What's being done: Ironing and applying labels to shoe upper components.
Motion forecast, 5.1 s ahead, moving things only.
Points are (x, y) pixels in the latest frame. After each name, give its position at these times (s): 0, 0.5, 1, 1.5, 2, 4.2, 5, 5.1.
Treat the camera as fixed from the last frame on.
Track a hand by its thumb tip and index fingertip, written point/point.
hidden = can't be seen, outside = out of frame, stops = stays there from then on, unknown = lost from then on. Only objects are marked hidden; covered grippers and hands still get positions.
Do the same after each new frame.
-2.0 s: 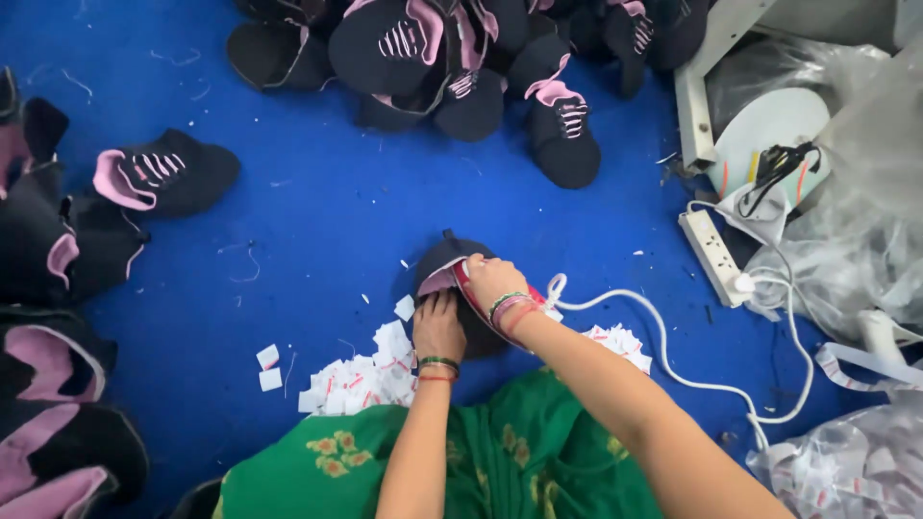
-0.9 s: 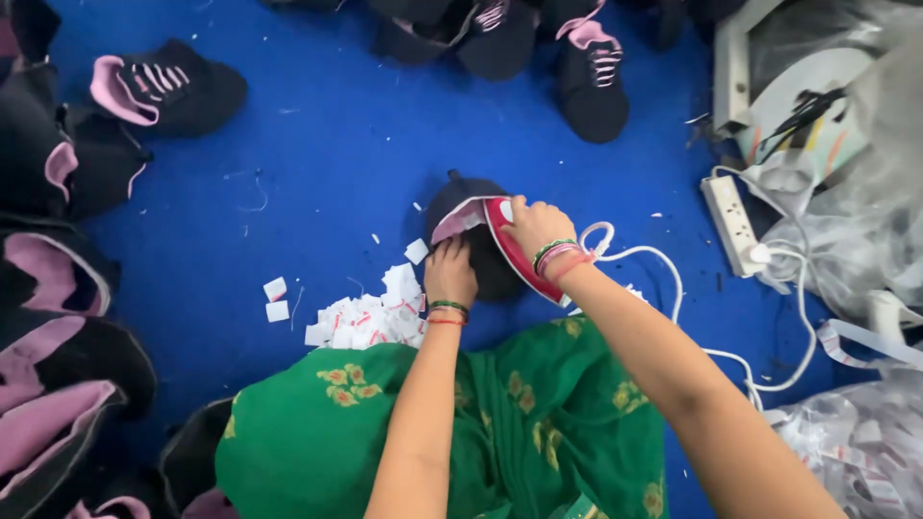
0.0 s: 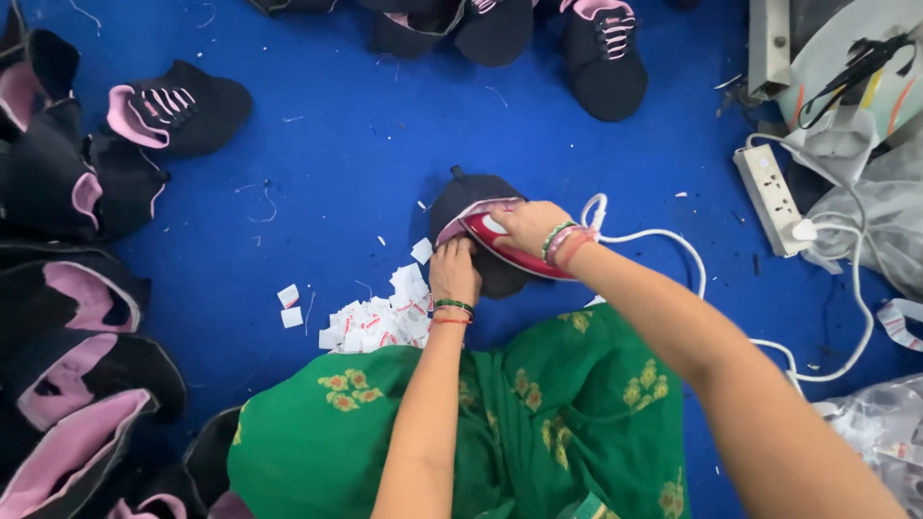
red and white electric iron: (519, 242) (596, 215) (585, 205) (587, 196) stops
black shoe upper with pink lining: (477, 231) (474, 244) (490, 248) (488, 249) (479, 254) hidden hidden hidden
black shoe upper with pink lining: (75, 457) (75, 457) (75, 457) (75, 457) (75, 457) (498, 249) (492, 259) (492, 259)
left hand: (467, 259)/(471, 246) (462, 254)/(462, 222) (480, 251)/(480, 227) (442, 262)/(446, 257) (313, 306)/(295, 299) unknown
right hand: (494, 240)/(499, 213) (574, 197)/(591, 173) (620, 176)/(616, 189) (499, 282)/(540, 235) (512, 228)/(495, 224) (529, 263)/(549, 242) (482, 311)/(479, 264) (483, 309)/(479, 264)

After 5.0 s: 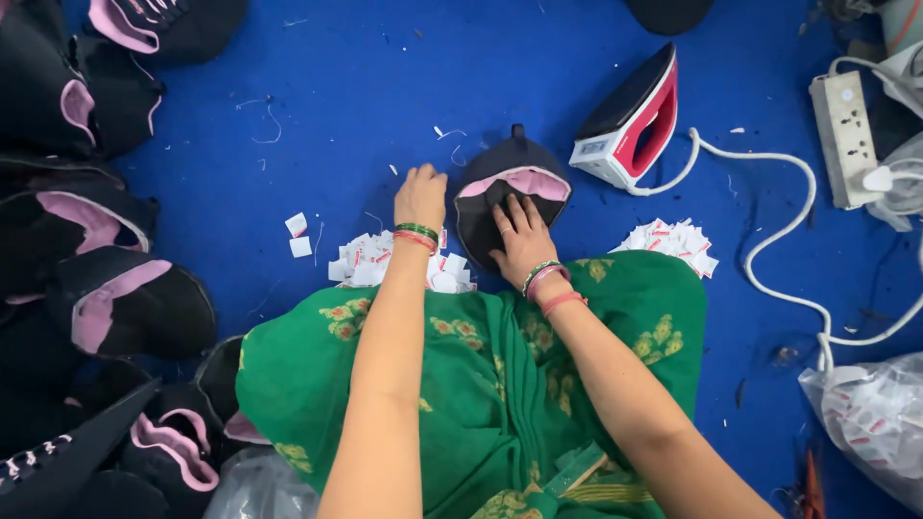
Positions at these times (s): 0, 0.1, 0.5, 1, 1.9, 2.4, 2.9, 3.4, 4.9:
small white label: (436, 183) (434, 183) (428, 197) (453, 213) hidden hidden (489, 204) (503, 186) hidden
left hand: (440, 187)/(443, 180) (431, 184)/(437, 177) (428, 198)/(413, 205) (441, 207)/(444, 197) (482, 201)/(479, 199) (474, 212)/(477, 206) (482, 200)/(483, 196) (495, 182)/(488, 180) (490, 207)/(494, 176)
right hand: (494, 257)/(494, 206) (495, 255)/(494, 206) (497, 252)/(496, 206) (496, 225)/(510, 185) (505, 225)/(496, 195) (508, 227)/(490, 189) (501, 228)/(489, 200) (500, 229)/(495, 199) (509, 207)/(504, 173)

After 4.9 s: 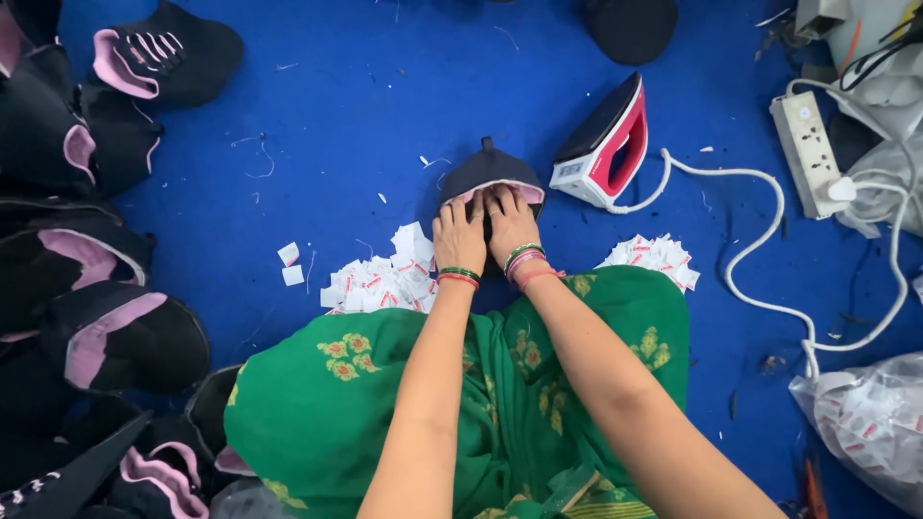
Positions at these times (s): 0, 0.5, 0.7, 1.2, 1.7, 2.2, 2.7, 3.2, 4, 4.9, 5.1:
red and white electric iron: (604, 147) (604, 147) (600, 147) (605, 196) (534, 213) (539, 210) (533, 223) (535, 227) (530, 227) (520, 210) (536, 229)
left hand: (474, 221)/(476, 191) (473, 219)/(472, 187) (474, 221)/(470, 190) (477, 212)/(470, 181) (476, 212)/(470, 185) (470, 215)/(467, 187) (464, 217)/(464, 184) (467, 222)/(469, 191) (469, 229)/(480, 210) stops
right hand: (492, 220)/(485, 188) (644, 152)/(662, 145) (617, 163)/(642, 160) (577, 174)/(582, 131) (503, 212)/(511, 174) (503, 207)/(513, 173) (499, 208)/(509, 179) (515, 220)/(517, 189) (505, 213)/(513, 182) (494, 188)/(508, 159) (515, 215)/(522, 183)

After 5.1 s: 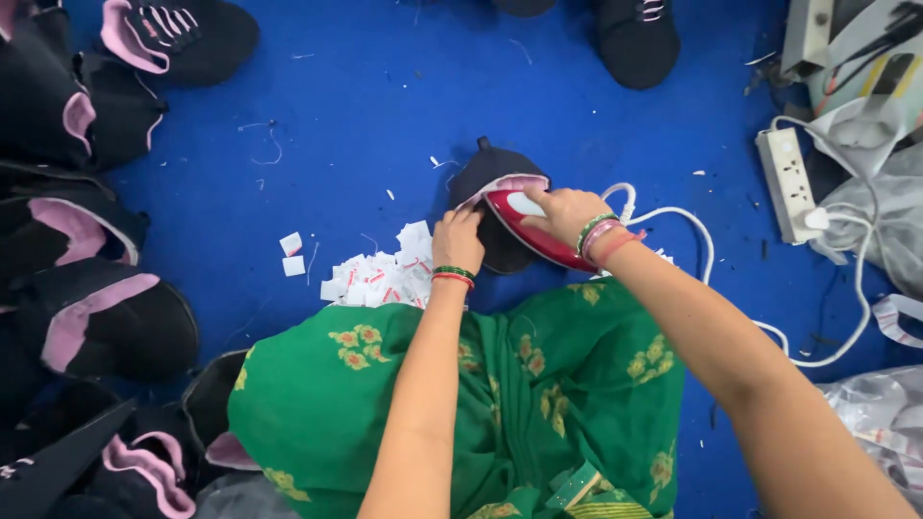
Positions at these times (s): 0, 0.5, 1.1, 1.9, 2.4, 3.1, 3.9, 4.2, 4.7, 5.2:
red and white electric iron: (545, 228) (536, 212) (604, 208) (615, 210) (625, 177) stops
black shoe upper with pink lining: (498, 206) (495, 205) (493, 196) outside hidden hidden hidden hidden hidden hidden
black shoe upper with pink lining: (115, 320) (115, 320) (115, 320) (115, 320) (115, 320) (121, 330) (469, 214) (482, 218) stops
black shoe upper with pink laces: hidden hidden hidden hidden hidden hidden (228, 221) (264, 254) stops
left hand: (471, 231)/(483, 209) (471, 226)/(473, 189) (483, 221)/(481, 199) outside (195, 363)/(173, 339) (79, 315)/(62, 315) (405, 182)/(414, 170) (373, 226)/(383, 219) (416, 266)/(415, 250) (405, 252)/(407, 248)
right hand: (524, 216)/(530, 188) (506, 189)/(521, 171) (596, 181)/(608, 166) (647, 190)/(662, 196) (619, 192)/(623, 186) (583, 225)/(582, 218) (492, 232)/(494, 215) (505, 236)/(535, 209) (480, 250)/(485, 226) (484, 257)/(487, 232)

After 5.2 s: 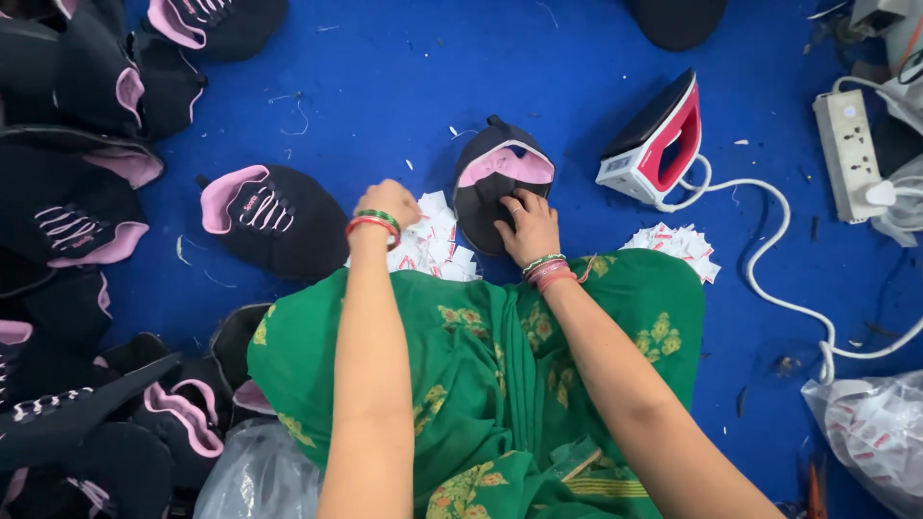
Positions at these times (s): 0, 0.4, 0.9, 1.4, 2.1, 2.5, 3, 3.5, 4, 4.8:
red and white electric iron: (656, 143) (656, 143) (656, 143) (656, 143) (656, 143) (656, 143) (654, 116) (566, 188) (560, 181) (569, 173)
small white label: hidden (401, 173) (495, 167) (502, 169) (493, 169) (495, 171) (502, 164) hidden hidden hidden
left hand: (416, 218)/(418, 214) (395, 167)/(396, 164) (485, 160)/(488, 157) (494, 168)/(493, 165) (483, 202)/(486, 174) (485, 205)/(490, 174) (492, 197)/(497, 166) (498, 196)/(500, 166) (503, 191)/(500, 165) (486, 196)/(481, 162)
right hand: (498, 226)/(503, 199) (500, 237)/(516, 175) (501, 236)/(518, 174) (495, 235)/(503, 173) (498, 225)/(498, 177) (693, 143)/(709, 138) (677, 110)/(708, 83) (543, 194)/(550, 150) (522, 182)/(534, 152) (530, 171)/(546, 142)

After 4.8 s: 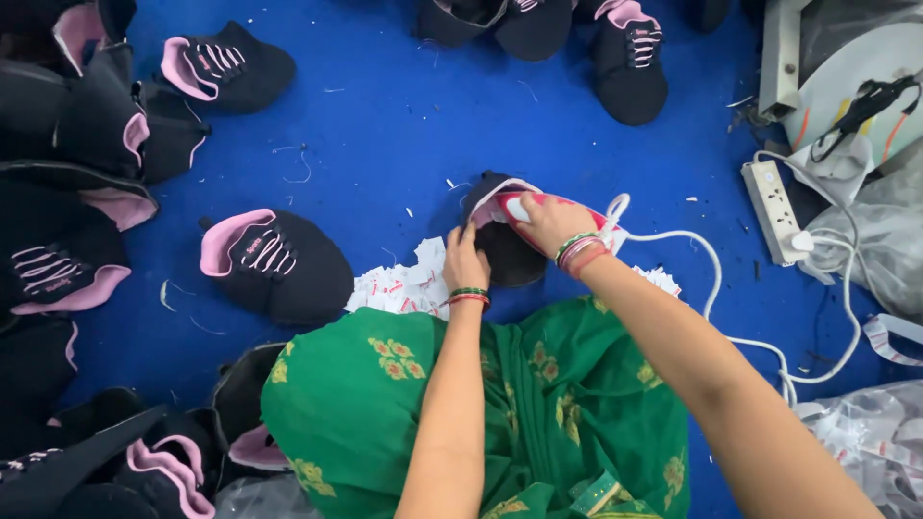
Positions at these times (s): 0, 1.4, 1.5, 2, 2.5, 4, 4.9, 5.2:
red and white electric iron: (552, 223) (508, 240) (506, 235) (514, 237) (555, 233) (592, 228) (586, 216) (597, 210)
black shoe upper with pink lining: (503, 231) (486, 225) (482, 223) (488, 227) (487, 233) (474, 215) hidden hidden
black shoe upper with pink laces: (277, 265) (277, 265) (277, 265) (277, 265) (277, 265) (277, 265) (254, 291) (256, 289)
small white label: hidden hidden hidden hidden (477, 217) (465, 201) hidden hidden
left hand: (474, 249)/(469, 220) (461, 254)/(462, 226) (462, 248)/(461, 225) (462, 249)/(459, 222) (459, 255)/(458, 228) (440, 224)/(440, 203) (300, 243)/(246, 219) (275, 237)/(260, 228)
right hand: (517, 224)/(528, 200) (487, 223)/(502, 197) (484, 216)/(498, 192) (490, 226)/(499, 201) (510, 222)/(525, 199) (569, 220)/(576, 191) (622, 199)/(622, 207) (610, 206)/(627, 198)

